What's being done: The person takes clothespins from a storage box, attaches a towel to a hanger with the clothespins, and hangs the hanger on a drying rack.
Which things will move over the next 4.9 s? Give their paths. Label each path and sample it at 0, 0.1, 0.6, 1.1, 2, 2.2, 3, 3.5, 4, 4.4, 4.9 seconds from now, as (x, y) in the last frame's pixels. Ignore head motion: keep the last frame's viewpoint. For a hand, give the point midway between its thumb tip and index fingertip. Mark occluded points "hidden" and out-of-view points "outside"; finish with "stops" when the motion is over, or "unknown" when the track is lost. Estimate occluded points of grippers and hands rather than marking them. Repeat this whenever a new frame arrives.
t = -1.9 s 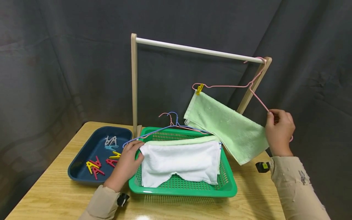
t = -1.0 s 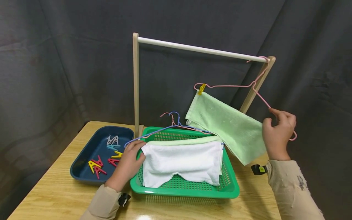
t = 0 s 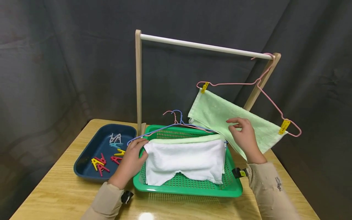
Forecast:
red clothespin: (115, 159) (115, 159) (115, 159) (115, 159) (115, 159) (115, 159) (115, 159) (115, 159) (122, 157) stops
left hand: (148, 147) (148, 147) (148, 147) (148, 147) (148, 147) (147, 148) (123, 144) (123, 154) (121, 160) stops
right hand: (233, 125) (231, 127) (230, 144) (232, 155) (228, 161) stops

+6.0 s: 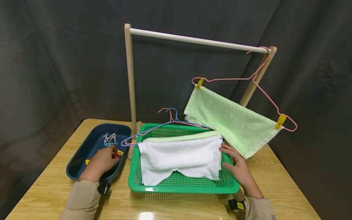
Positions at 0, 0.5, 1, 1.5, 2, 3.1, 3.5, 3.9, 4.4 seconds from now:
red clothespin: (115, 155) (114, 150) (111, 146) (112, 145) (112, 144) (115, 143) (114, 143) (114, 138) hidden
left hand: (118, 158) (117, 153) (115, 148) (116, 144) (117, 143) (122, 141) (122, 140) (121, 137) unknown
right hand: (225, 157) (224, 157) (224, 157) (225, 151) (216, 134) (202, 125) (202, 124) (204, 123) unknown

